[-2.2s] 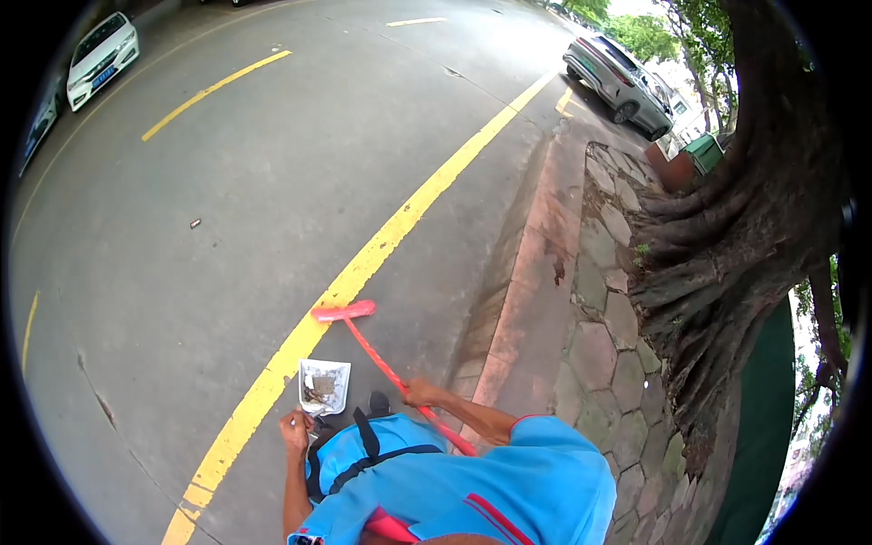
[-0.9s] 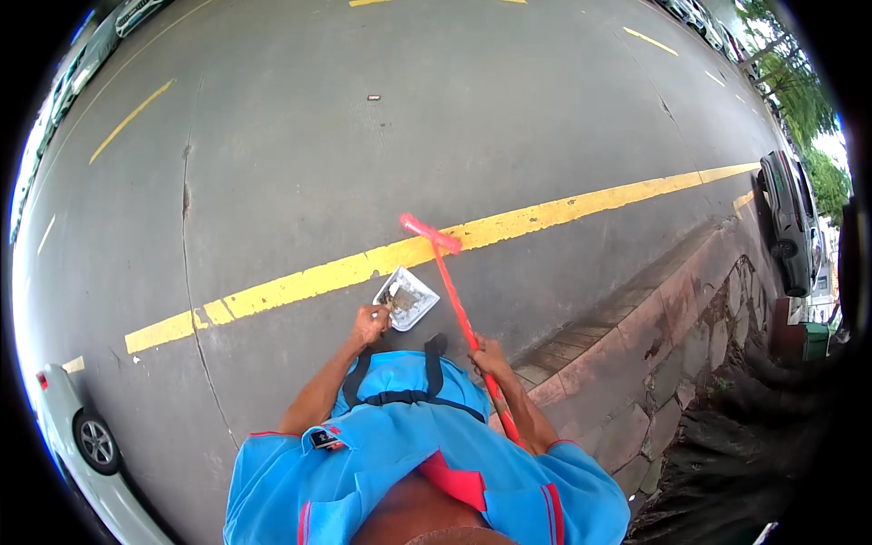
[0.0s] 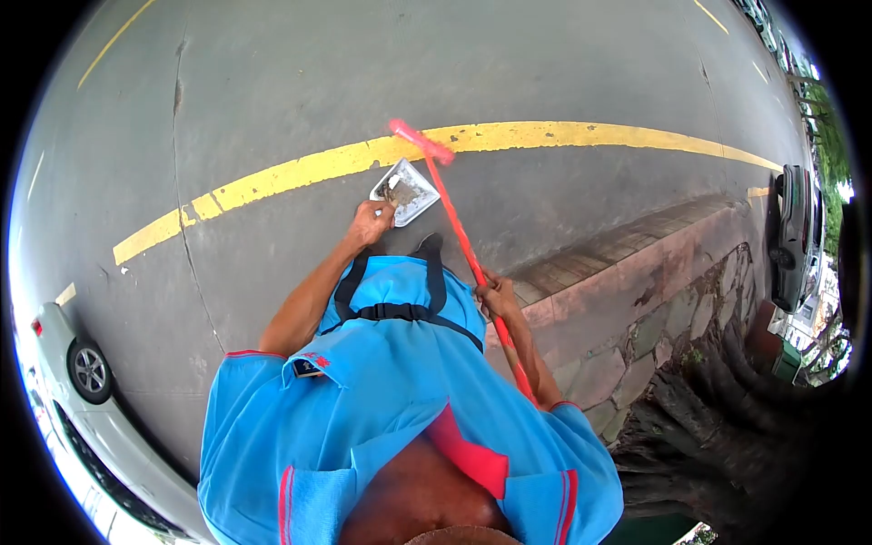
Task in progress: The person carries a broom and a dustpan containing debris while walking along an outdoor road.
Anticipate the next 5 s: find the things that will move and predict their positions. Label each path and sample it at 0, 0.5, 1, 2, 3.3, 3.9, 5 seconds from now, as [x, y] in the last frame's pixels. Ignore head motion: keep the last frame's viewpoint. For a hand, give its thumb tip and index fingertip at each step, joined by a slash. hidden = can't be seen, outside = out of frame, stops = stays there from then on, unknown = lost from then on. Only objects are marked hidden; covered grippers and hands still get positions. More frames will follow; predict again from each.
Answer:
red broom: [455, 222] [458, 226] [472, 214] [476, 220] [529, 237] [568, 255] [578, 240]
white dustpan with debris: [405, 192] [401, 192] [399, 190] [396, 178] [508, 181] [540, 191] [578, 180]
left hand: [392, 207]/[390, 224] [389, 205]/[388, 221] [392, 203]/[390, 221] [401, 205]/[394, 218] [477, 170]/[466, 185] [521, 171]/[508, 182] [577, 193]/[559, 196]
right hand: [479, 294]/[479, 268] [476, 289]/[476, 269] [484, 273]/[489, 249] [474, 288]/[482, 269] [514, 285]/[514, 279] [542, 303]/[547, 292] [555, 287]/[558, 280]

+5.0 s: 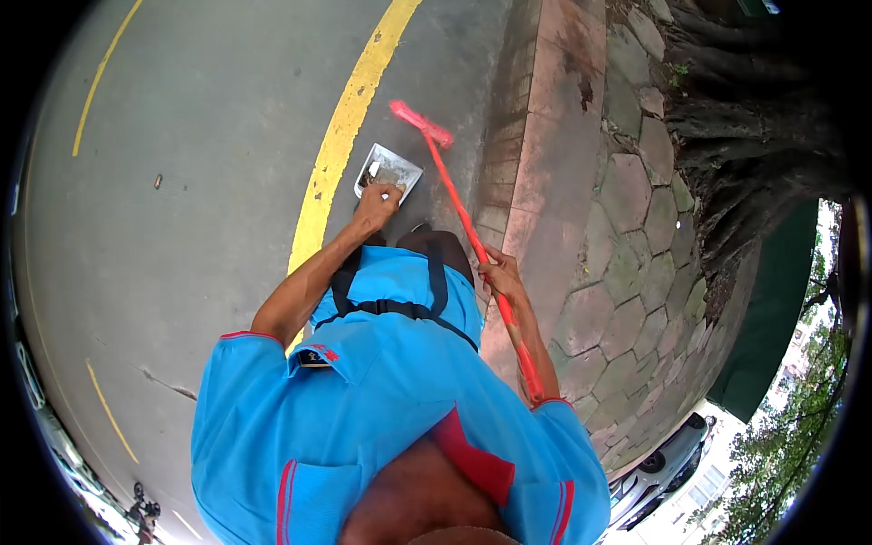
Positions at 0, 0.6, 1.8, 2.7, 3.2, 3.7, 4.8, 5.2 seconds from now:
red broom: [456, 202] [444, 200] [464, 187] [457, 189] [461, 196] [459, 161] [436, 164] [435, 183]
white dustpan with debris: [388, 176] [396, 172] [403, 163] [406, 163] [404, 164] [403, 168] [395, 166] [395, 167]
right hand: [480, 270]/[481, 247] [484, 253]/[479, 234] [493, 260]/[492, 238] [488, 271]/[485, 249] [479, 260]/[477, 240] [472, 223]/[469, 207] [459, 226]/[458, 207] [466, 249]/[460, 226]

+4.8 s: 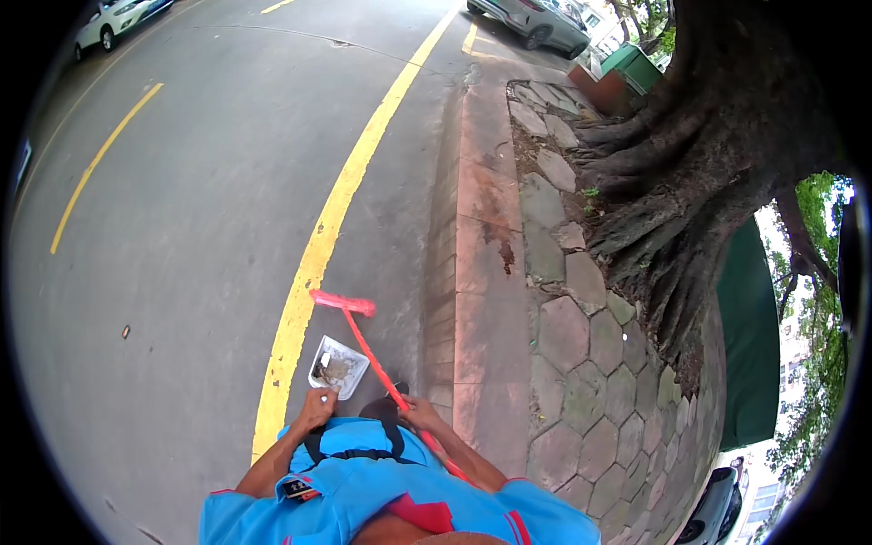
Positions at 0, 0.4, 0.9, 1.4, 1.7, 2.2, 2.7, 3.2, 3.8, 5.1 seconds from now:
red broom: [373, 362] [376, 377] [383, 362] [389, 401] [394, 390] [394, 406] [391, 378] [368, 399] [376, 332] [361, 375]
white dustpan with debris: [338, 368] [338, 369] [332, 367] [329, 370] [332, 367] [327, 370] [322, 370] [288, 389] [299, 395] [312, 411]
left hand: [335, 393]/[334, 405] [333, 392]/[335, 404] [337, 390]/[334, 407] [339, 391]/[335, 407] [341, 393]/[337, 409] [338, 394]/[335, 409] [332, 393]/[332, 400] [322, 392]/[322, 400] [326, 377]/[328, 382] [318, 374]/[323, 382]
right hand: [400, 413]/[398, 397] [412, 430]/[405, 411] [415, 418]/[410, 396] [435, 452]/[428, 432] [437, 447]/[434, 427] [437, 462]/[433, 443] [425, 432]/[419, 411] [441, 449]/[431, 429] [422, 361]/[416, 355] [419, 369]/[404, 359]

